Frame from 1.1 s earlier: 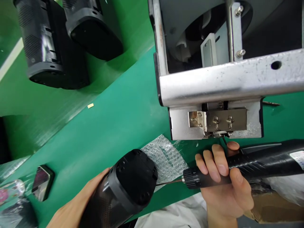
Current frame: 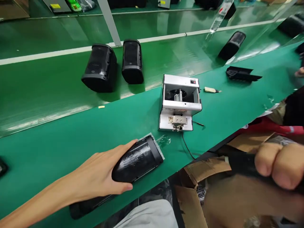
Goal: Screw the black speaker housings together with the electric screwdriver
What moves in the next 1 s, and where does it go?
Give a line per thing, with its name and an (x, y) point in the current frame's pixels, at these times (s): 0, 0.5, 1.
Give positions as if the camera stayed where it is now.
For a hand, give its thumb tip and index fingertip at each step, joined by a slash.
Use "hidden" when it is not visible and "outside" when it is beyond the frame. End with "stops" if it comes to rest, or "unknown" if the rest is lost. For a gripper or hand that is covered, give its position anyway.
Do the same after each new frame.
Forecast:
black speaker housing: (124, 172) (127, 170) (131, 172)
left hand: (124, 180)/(135, 141) (133, 182)/(141, 141) (136, 187)/(142, 142)

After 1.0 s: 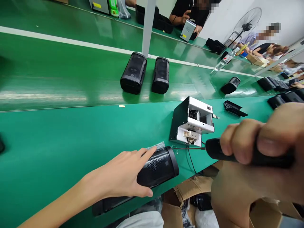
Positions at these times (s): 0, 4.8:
left hand: (148, 191)/(154, 147) (129, 180)/(141, 154)

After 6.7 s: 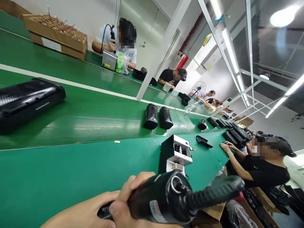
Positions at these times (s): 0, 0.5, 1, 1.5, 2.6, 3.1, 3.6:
black speaker housing: (131, 225) (131, 226) (130, 226) (135, 225) outside outside (133, 224)
black electric screwdriver: (159, 198) (264, 199) (228, 156) (193, 199) hidden hidden (247, 188)
right hand: outside/(130, 178) (236, 186)/(221, 188) (206, 151)/(213, 149) (191, 194)/(200, 203) unknown

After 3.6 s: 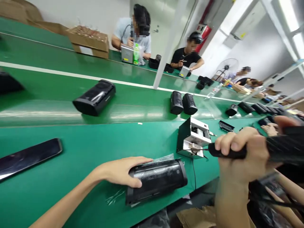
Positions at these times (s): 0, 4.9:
black speaker housing: (157, 179) (157, 169)
left hand: (144, 187)/(153, 160) (159, 173)/(168, 160)

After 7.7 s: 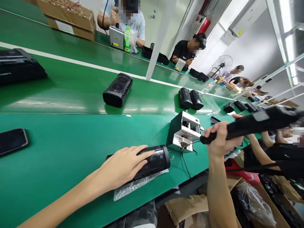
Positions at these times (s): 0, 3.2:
black electric screwdriver: (247, 125) (289, 183)
right hand: (221, 121)/(230, 118) (267, 163)/(279, 161)

